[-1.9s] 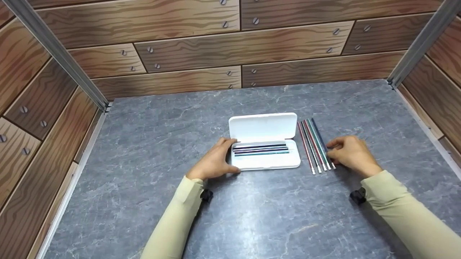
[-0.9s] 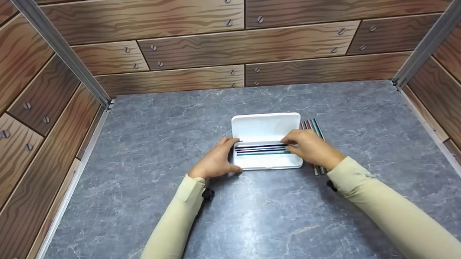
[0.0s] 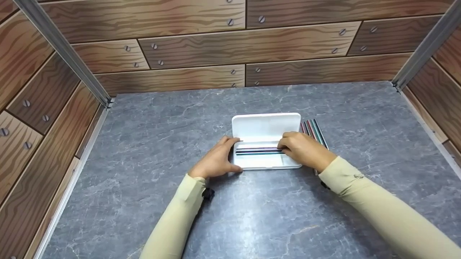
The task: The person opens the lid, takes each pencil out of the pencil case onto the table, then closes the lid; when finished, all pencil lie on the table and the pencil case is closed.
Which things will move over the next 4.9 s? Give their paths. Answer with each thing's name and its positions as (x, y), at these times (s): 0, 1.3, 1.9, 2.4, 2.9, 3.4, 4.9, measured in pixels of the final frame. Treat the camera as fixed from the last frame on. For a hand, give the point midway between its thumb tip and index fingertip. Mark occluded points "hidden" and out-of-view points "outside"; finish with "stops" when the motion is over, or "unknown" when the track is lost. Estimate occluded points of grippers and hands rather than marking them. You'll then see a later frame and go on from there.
dark pencil: (261, 149) (305, 125) (331, 135) (333, 143) (327, 134) stops
right hand: (286, 153) (320, 144) (336, 149) (337, 154) (336, 149) (296, 147) (287, 153)

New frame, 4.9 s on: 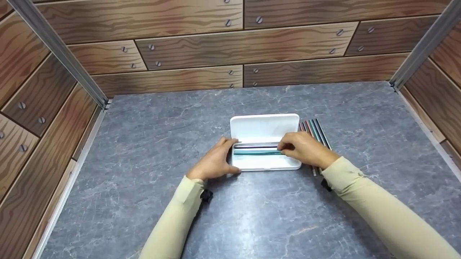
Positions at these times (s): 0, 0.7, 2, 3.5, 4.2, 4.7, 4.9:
teal pencil: (261, 151) (268, 139) (332, 142) (326, 139) stops
right hand: (285, 154) (292, 150) (340, 154) (286, 151) stops

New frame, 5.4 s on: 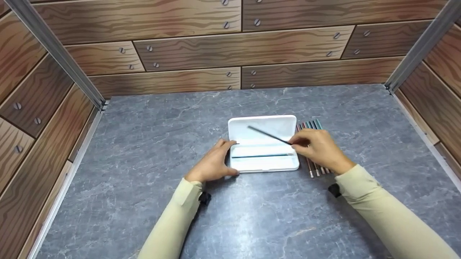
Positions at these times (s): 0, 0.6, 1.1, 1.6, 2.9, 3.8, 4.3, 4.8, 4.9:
dark pencil: (273, 137) (329, 132) (333, 143) (323, 140) stops
teal pencil: (261, 156) (261, 156) (261, 156) (261, 156) (259, 153) (261, 147) (303, 132) (335, 139) (336, 141)
right hand: (296, 148) (336, 148) (341, 155) (333, 146) (282, 155) (286, 154) (320, 147) (346, 153) (347, 154)

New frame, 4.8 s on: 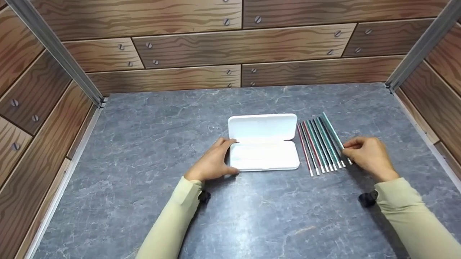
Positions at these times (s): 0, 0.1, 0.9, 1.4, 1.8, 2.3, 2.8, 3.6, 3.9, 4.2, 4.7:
teal pencil: hidden hidden hidden (257, 156) (257, 155) (259, 154) (260, 143) (338, 132) (343, 139) (341, 140) (337, 135)
right hand: (346, 152) (347, 153) (320, 143) (282, 157) (281, 157) (281, 158) (283, 152) (344, 146) (350, 148) (348, 149) (346, 141)

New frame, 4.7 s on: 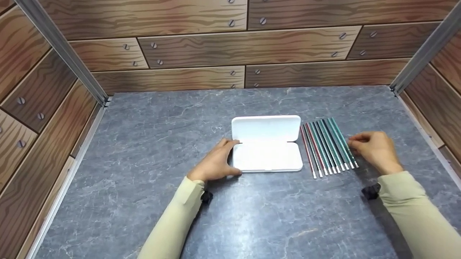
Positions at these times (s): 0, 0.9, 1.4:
white pencil case: (267, 145) (268, 147) (268, 155)
right hand: (349, 144) (303, 124) (305, 153)

